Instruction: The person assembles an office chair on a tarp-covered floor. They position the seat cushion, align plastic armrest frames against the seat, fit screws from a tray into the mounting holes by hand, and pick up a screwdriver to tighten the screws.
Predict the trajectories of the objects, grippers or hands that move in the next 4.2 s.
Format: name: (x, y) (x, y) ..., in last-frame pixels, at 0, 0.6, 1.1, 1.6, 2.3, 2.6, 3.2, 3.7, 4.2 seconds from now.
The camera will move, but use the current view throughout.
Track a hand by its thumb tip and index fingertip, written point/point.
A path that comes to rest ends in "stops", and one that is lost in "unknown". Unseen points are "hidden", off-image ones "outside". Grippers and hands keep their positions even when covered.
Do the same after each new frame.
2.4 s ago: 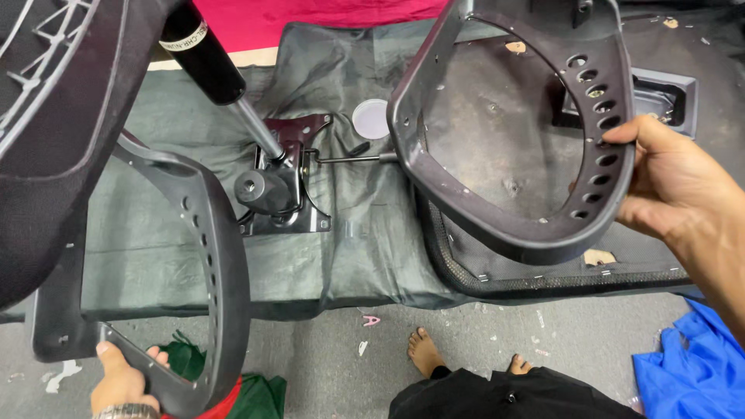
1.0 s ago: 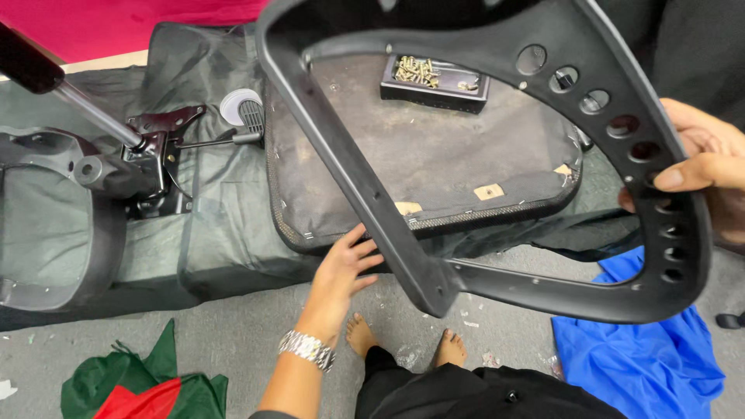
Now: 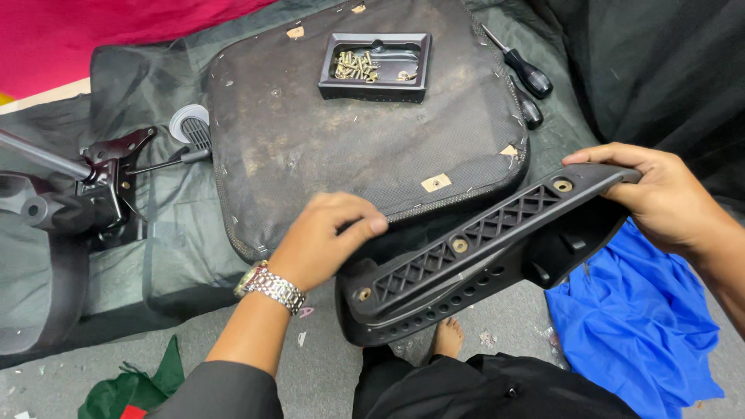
black plastic loop armrest: (483, 256) (502, 238) (496, 243) (477, 227) (456, 230) (454, 231) (446, 160) (505, 167) (238, 250)
left hand: (378, 228)/(375, 224) (269, 229)/(297, 254) (261, 228)/(273, 238) (282, 257)/(272, 274) (317, 234)/(316, 215) (312, 223)/(313, 207) (270, 149)/(269, 166) (269, 93)/(274, 111) (160, 114)/(255, 112)
right hand: (589, 184)/(571, 166) (622, 158)/(604, 139) (606, 160)/(588, 142) (589, 151)/(579, 135) (554, 171)/(545, 156) (555, 161)/(546, 148) (606, 13)/(578, 46) outside outside/(209, 412)

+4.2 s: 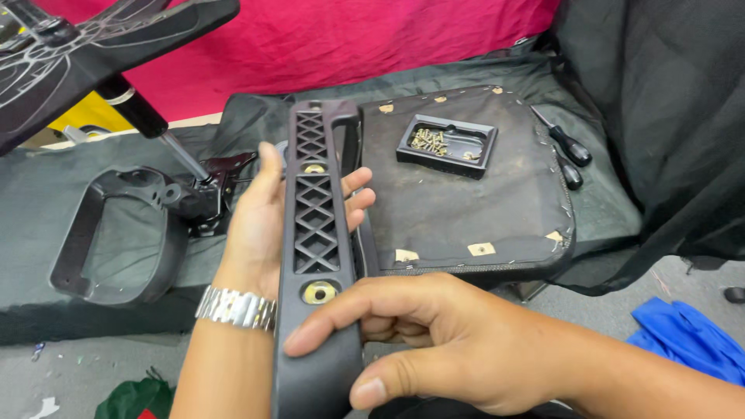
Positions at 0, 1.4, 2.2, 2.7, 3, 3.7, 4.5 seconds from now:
black plastic loop armrest: (324, 250) (472, 288) (473, 284) (461, 276) (461, 275) (421, 278) (379, 180)
left hand: (284, 151)/(342, 160) (382, 282)/(379, 241) (333, 256)/(357, 281) (362, 276)/(353, 279) (362, 274)/(358, 276) (289, 252)/(290, 265) (233, 184)/(259, 195)
right hand: (357, 400)/(299, 347) (554, 283)/(574, 250) (555, 268)/(567, 231) (540, 274)/(555, 231) (537, 277)/(556, 233) (490, 241)/(498, 189) (499, 122)/(489, 94)

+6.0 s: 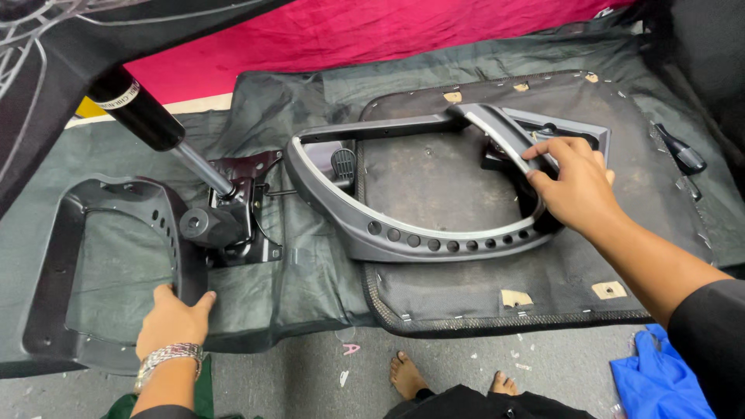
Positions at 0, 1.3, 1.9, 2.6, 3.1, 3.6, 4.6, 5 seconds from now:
black plastic loop armrest: (425, 184) (445, 179) stops
black plastic loop armrest: (116, 274) (565, 344) (633, 338) (614, 302) (606, 305) (595, 337) (596, 301) (597, 295)
left hand: (215, 297)/(171, 293) outside (516, 327)/(447, 290) (497, 320)/(442, 280) (493, 328)/(449, 287) (497, 357)/(462, 315) (507, 334)/(470, 297) (507, 333)/(467, 298)
right hand: (529, 177)/(528, 158) outside/(588, 283) outside/(537, 375) (560, 374)/(552, 341) (618, 333)/(599, 317) (700, 320)/(676, 328) (680, 254)/(674, 281) (684, 252)/(668, 269)

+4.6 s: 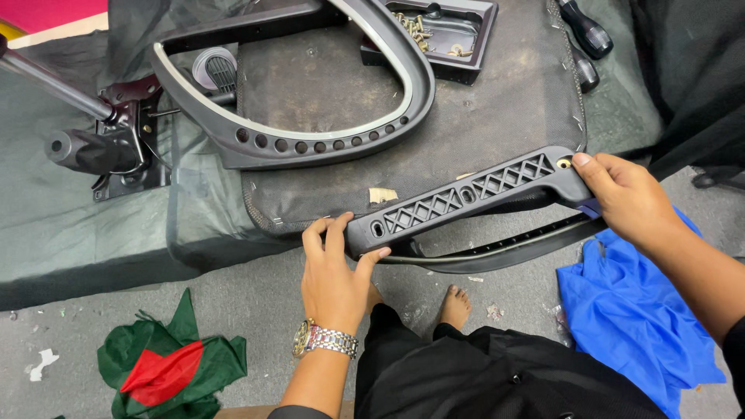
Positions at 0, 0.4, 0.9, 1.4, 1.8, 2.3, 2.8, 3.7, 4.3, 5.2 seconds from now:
black plastic loop armrest: (477, 212) (477, 205) (476, 211) (475, 221) (479, 230) (549, 216) (560, 245) (524, 304) (493, 227) (475, 232)
left hand: (385, 250)/(347, 216) (387, 250)/(347, 218) (390, 257)/(345, 225) (375, 255)/(333, 219) (371, 270)/(330, 235) (458, 324)/(412, 271) (550, 271)/(556, 267) (402, 278)/(357, 232) (389, 225)/(431, 233) (342, 242)/(374, 244)
right hand: (579, 159)/(579, 190) (578, 154)/(570, 177) (588, 166)/(577, 191) (579, 233)/(586, 195) (582, 240)/(583, 204) (614, 212)/(603, 120) (597, 197)/(710, 62) (447, 293)/(476, 247) (400, 245)/(416, 224) (613, 154)/(584, 167)

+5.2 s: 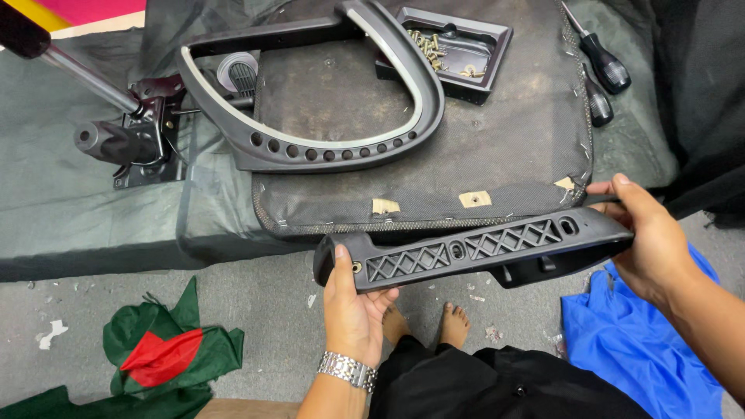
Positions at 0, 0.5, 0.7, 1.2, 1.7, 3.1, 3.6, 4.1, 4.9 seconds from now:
black plastic loop armrest: (317, 90) (317, 90) (317, 90) (317, 90) (317, 90) (317, 90) (317, 90) (317, 90) (197, 138)
black plastic loop armrest: (471, 248) (478, 248) (477, 248) (505, 229) (500, 232) (443, 244) (452, 235) (502, 232) (494, 215)
left hand: (338, 247)/(370, 251) (352, 238)/(384, 247) (349, 240)/(385, 248) (383, 233)/(410, 234) (378, 222)/(405, 227) (320, 233)/(364, 238) (294, 224)/(326, 228) (342, 172)/(322, 123) (257, 222)/(236, 193)
right hand: (621, 182)/(591, 191) (628, 184)/(606, 199) (628, 180)/(606, 198) (678, 153)/(653, 167) (663, 160)/(650, 172) (476, 283)/(461, 227) (499, 265)/(484, 208) (584, 247)/(545, 185) (562, 223)/(533, 170)

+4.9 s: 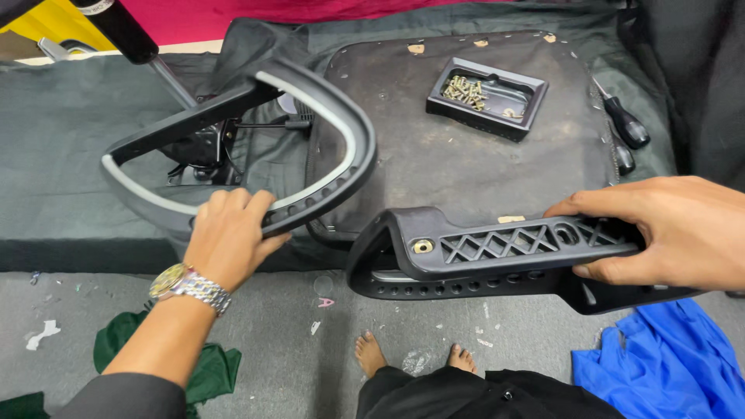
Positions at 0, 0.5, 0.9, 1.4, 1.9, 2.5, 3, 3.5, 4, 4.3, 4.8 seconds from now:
black plastic loop armrest: (244, 151) (84, 165) (98, 143) (94, 148) (85, 144) stops
black plastic loop armrest: (512, 256) (385, 245) (317, 210) (326, 157) (188, 89) (169, 62) (202, 48) stops
black chair seat cushion: (463, 137) (463, 137) (463, 137) (463, 137) (463, 137) (463, 137) (463, 137) (451, 169) (446, 162) (453, 161) (443, 151)
black tray of screws: (487, 99) (487, 99) (487, 99) (487, 99) (487, 99) (487, 99) (476, 105) (539, 79) (613, 65) (615, 60) (641, 7)
left hand: (286, 237)/(271, 206) (115, 239)/(99, 205) (96, 214)/(90, 180) (92, 215)/(66, 178) (115, 153)/(130, 143) (151, 123)/(95, 70) (186, 150)/(153, 152) (335, 249)/(351, 278) (355, 240)/(352, 254) (356, 226)/(350, 238) (349, 215)/(334, 214)
right hand: (587, 272)/(559, 218) (420, 252)/(412, 206) (339, 204)/(337, 175) (313, 127)/(324, 128) (114, 56)/(128, 44) (340, 101)/(343, 85) (503, 113)/(521, 73) (582, 99)/(591, 86) (644, 118)/(650, 122) (634, 111)/(645, 113) (619, 75)/(632, 69)

